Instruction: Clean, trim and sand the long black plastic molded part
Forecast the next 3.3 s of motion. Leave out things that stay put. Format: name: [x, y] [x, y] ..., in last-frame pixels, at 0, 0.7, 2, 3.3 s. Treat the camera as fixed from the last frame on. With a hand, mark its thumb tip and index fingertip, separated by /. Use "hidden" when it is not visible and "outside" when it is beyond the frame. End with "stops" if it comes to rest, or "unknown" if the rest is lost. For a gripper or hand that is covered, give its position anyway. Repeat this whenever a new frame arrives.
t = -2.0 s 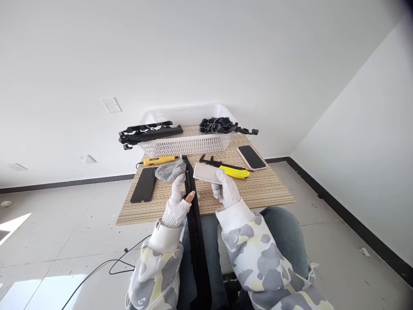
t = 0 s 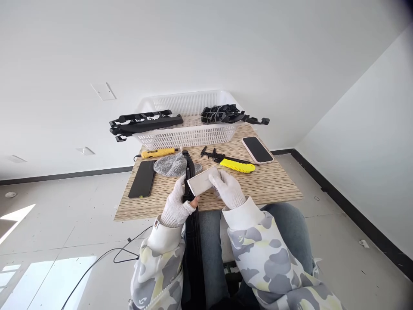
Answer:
rectangular sanding block: [202, 182] [193, 183] [204, 172] [206, 176]
left hand: [199, 197]/[188, 175] [202, 195]/[195, 179] [202, 198]/[186, 173] [192, 192]/[191, 176]
right hand: [212, 169]/[213, 176] [205, 173]/[208, 180] [214, 173]/[211, 165] [206, 182]/[211, 164]

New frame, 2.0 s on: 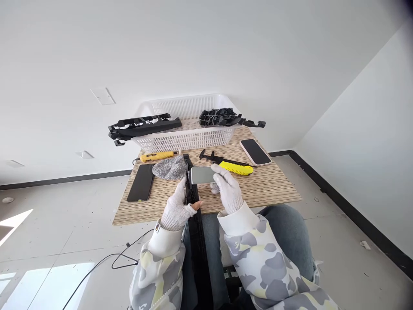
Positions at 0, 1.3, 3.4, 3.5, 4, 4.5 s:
rectangular sanding block: [203, 175] [205, 179] [211, 182] [208, 190] [206, 188] [211, 179]
left hand: [202, 201]/[185, 176] [191, 195]/[190, 179] [200, 197]/[193, 207] [200, 197]/[193, 208] [197, 196]/[191, 205] [197, 196]/[191, 206]
right hand: [213, 176]/[210, 168] [205, 185]/[210, 167] [217, 180]/[216, 174] [213, 183]/[212, 177] [214, 181]/[212, 176] [219, 177]/[216, 172]

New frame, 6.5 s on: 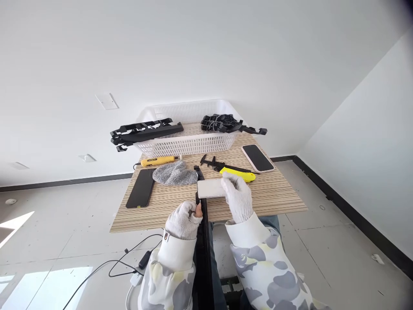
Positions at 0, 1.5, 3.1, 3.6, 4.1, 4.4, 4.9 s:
long black plastic molded part: [203, 236] [200, 232] [160, 223] [195, 182] [195, 170] [196, 168] [200, 168]
rectangular sanding block: [212, 188] [215, 179] stops
left hand: [194, 205]/[194, 213] [188, 203]/[188, 213] [119, 201]/[126, 203] [141, 169]/[139, 160] [144, 166]/[142, 156] [147, 166]/[145, 156] [151, 162]/[148, 153]
right hand: [216, 183]/[216, 177] [217, 184]/[217, 181] [209, 274]/[205, 252] [227, 200]/[227, 194] [227, 184]/[228, 174] [230, 181]/[232, 174] [236, 183]/[240, 177]

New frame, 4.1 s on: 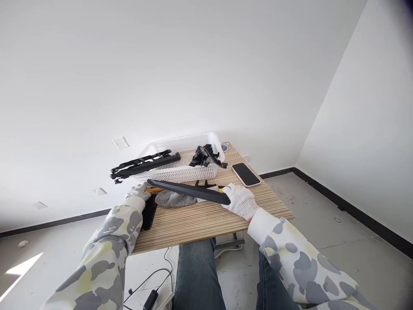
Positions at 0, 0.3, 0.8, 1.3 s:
long black plastic molded part: [192, 191] [193, 190] [196, 189] [207, 190]
yellow corded rotary tool: [156, 189] [157, 190] [159, 186] [165, 184]
left hand: [150, 193]/[148, 184] [152, 192]/[150, 184] [155, 188]/[153, 181] [157, 189]/[158, 181]
right hand: [221, 201]/[222, 192] [223, 198]/[225, 192] [229, 200]/[232, 194] [239, 205]/[243, 200]

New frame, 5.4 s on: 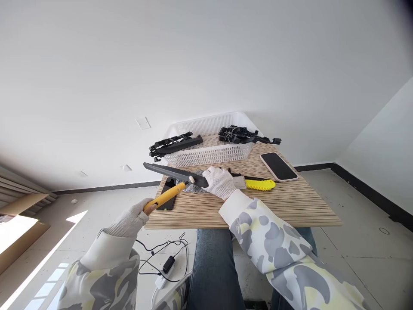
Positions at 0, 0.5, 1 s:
yellow corded rotary tool: [165, 197] [144, 188] [127, 180]
right hand: [199, 181]/[206, 177] [200, 184]/[203, 177] [199, 191]/[201, 183]

